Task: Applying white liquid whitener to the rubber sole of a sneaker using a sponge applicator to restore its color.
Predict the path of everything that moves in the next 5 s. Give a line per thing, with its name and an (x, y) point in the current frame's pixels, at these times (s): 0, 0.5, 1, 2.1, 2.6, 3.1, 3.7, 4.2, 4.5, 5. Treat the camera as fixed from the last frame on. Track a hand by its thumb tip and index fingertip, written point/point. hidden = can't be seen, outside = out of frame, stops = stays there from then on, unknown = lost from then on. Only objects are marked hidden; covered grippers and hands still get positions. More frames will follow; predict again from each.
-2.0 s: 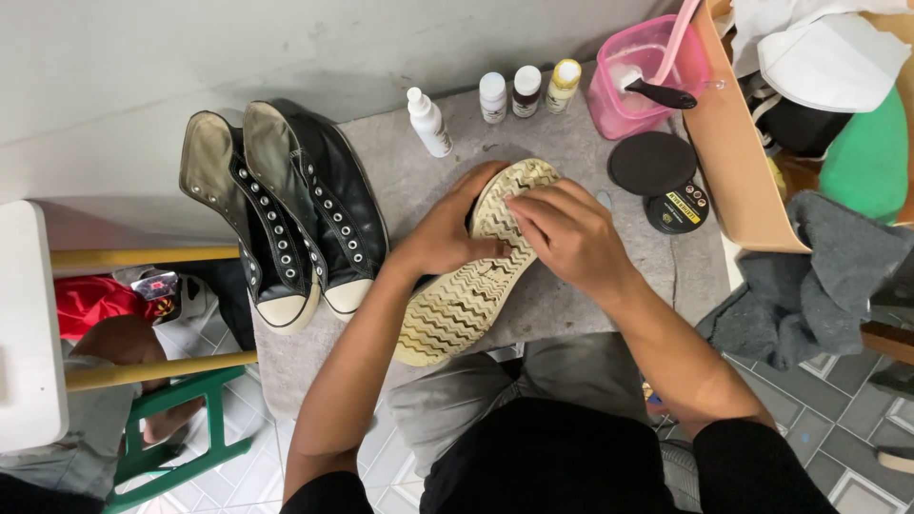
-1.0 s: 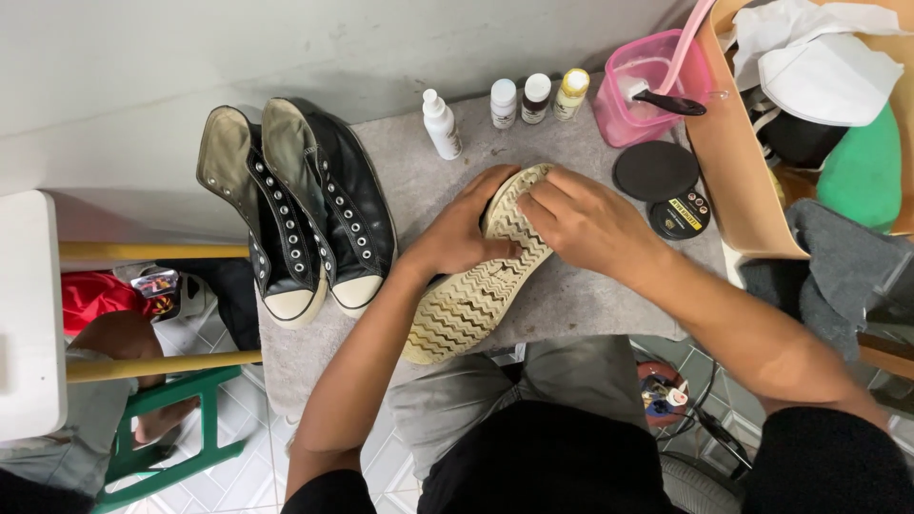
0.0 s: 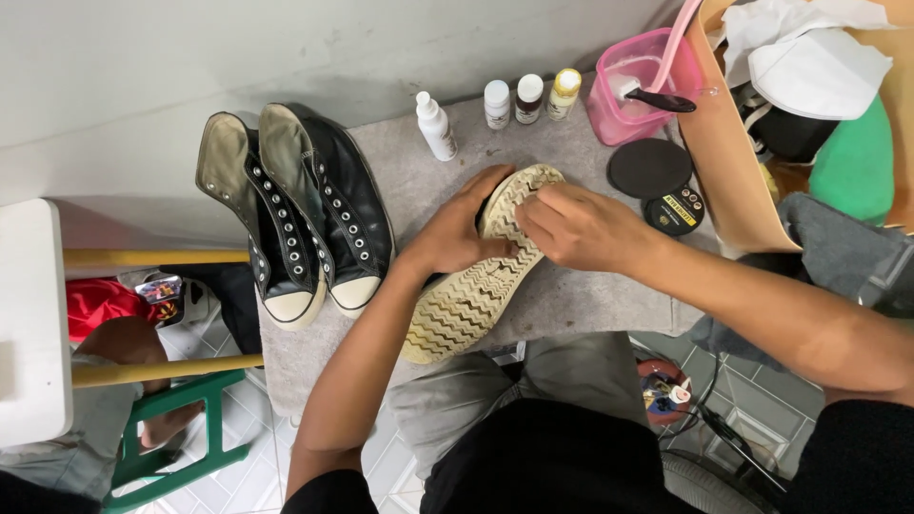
black-handled brush with white head: (651, 97) (651, 97) (651, 97) (651, 97) hidden hidden (636, 99) (662, 70) (662, 110) (665, 124)
right hand: (527, 208)/(531, 213) (558, 225)/(554, 227) (584, 171)/(584, 174) unknown

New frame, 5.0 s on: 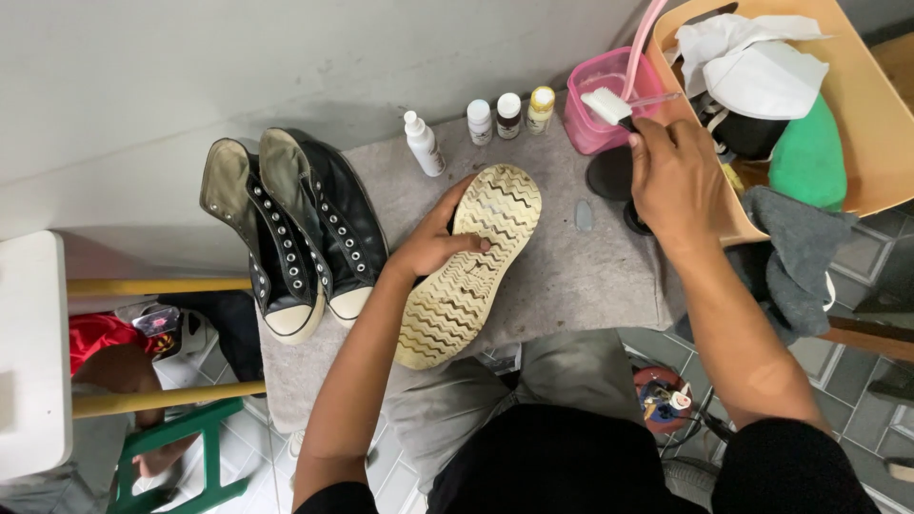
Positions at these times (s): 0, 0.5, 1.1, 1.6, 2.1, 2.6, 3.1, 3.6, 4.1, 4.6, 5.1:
black-handled brush with white head: (626, 121) (538, 228) (515, 217) (516, 228) (531, 225) (531, 231) (530, 228) (523, 224) (513, 224) (550, 187) (528, 218)
right hand: (637, 129)/(642, 120) (546, 240)/(547, 230) (523, 228)/(525, 218) (526, 237)/(530, 227) (537, 236)/(543, 226) (536, 240)/(543, 229) (538, 238)/(543, 229) (530, 234)/(534, 228) (524, 225)/(529, 222) (547, 210)/(551, 212) (545, 212)/(548, 221)

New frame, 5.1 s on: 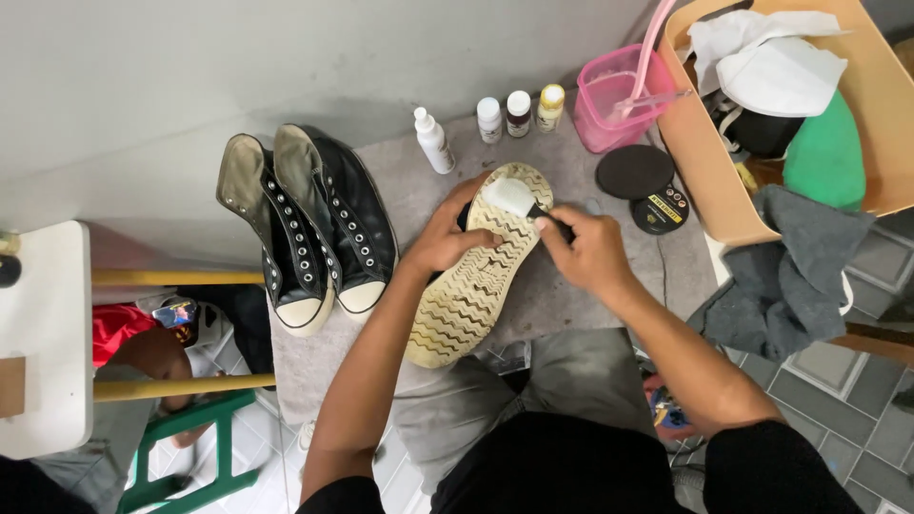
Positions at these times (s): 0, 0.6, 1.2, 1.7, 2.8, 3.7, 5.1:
black-handled brush with white head: (536, 211) (539, 208) (538, 209) (561, 180) (546, 186) (523, 189) (524, 207)
left hand: (502, 241)/(497, 172) (502, 241)/(496, 173) (502, 239)/(496, 172) (501, 239)/(494, 172) (500, 238)/(492, 173) (503, 241)/(493, 175) (474, 186)/(493, 172)
right hand: (554, 206)/(556, 216) (554, 202)/(561, 215) (553, 208)/(561, 216) (555, 205)/(562, 213) (547, 207)/(554, 210) (523, 212)/(539, 212) (524, 237)/(538, 234)

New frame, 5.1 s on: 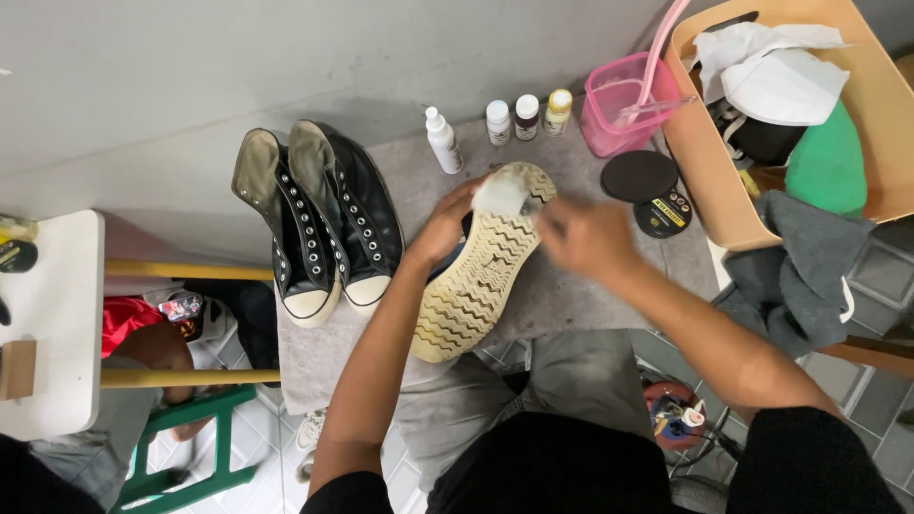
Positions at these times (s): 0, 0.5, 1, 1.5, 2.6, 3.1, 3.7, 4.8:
black-handled brush with white head: (528, 207) (537, 240) (540, 249) (530, 248) (543, 267) (547, 260) (551, 224) (668, 72)
right hand: (527, 236)/(541, 234) (538, 261)/(550, 264) (544, 270)/(558, 275) (536, 266)/(549, 269) (561, 265)/(573, 274) (560, 260)/(573, 269) (541, 254)/(555, 259) (669, 82)/(700, 97)

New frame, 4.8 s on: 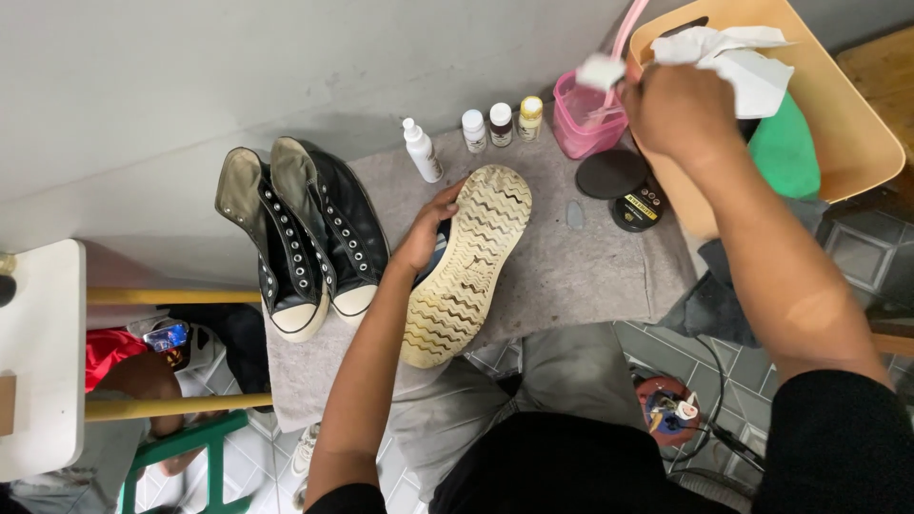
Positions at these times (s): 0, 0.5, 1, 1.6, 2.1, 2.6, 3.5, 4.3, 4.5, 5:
black-handled brush with white head: (624, 79) (618, 98) (547, 187) (534, 236) (527, 240) (521, 239) (530, 249) (532, 180) (508, 195) (498, 209)
right hand: (625, 88)/(656, 101) (625, 104)/(653, 123) (561, 201)/(572, 201) (534, 258)/(549, 257) (523, 268)/(541, 275) (511, 266)/(532, 274) (540, 246)/(556, 253) (525, 206)/(544, 212) (512, 208)/(531, 211) (505, 219)/(528, 218)

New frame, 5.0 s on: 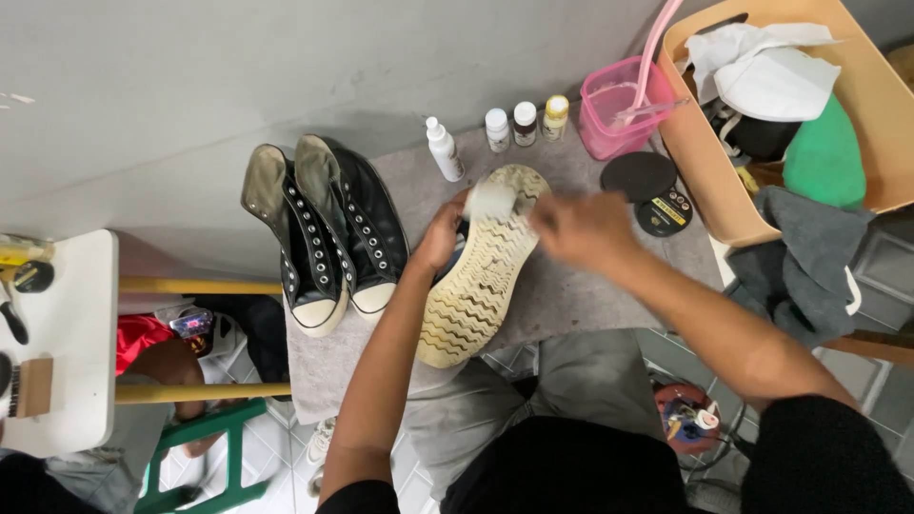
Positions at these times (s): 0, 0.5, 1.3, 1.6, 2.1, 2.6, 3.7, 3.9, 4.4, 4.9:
navy sneaker with cream rubber sole: (481, 266) (481, 265) (480, 264) (481, 266) (485, 230) (512, 122) (514, 109) stops
black-handled brush with white head: (518, 210) (518, 245) (563, 180) (631, 99) hidden hidden (668, 39) stops
left hand: (467, 201)/(485, 177) (470, 199)/(488, 171) (482, 229)/(490, 175) (487, 227)/(487, 171) (470, 219)/(463, 131) (495, 150)/(469, 34) (502, 183)/(480, 74) stops
right hand: (525, 220)/(549, 220) (524, 257)/(542, 254) (560, 204)/(578, 210) (629, 110)/(656, 114) (605, 130)/(602, 112) (553, 99)/(564, 43) (534, 111)/(539, 51) (540, 107)/(538, 55) (547, 105)/(541, 55) (548, 99)/(544, 55)

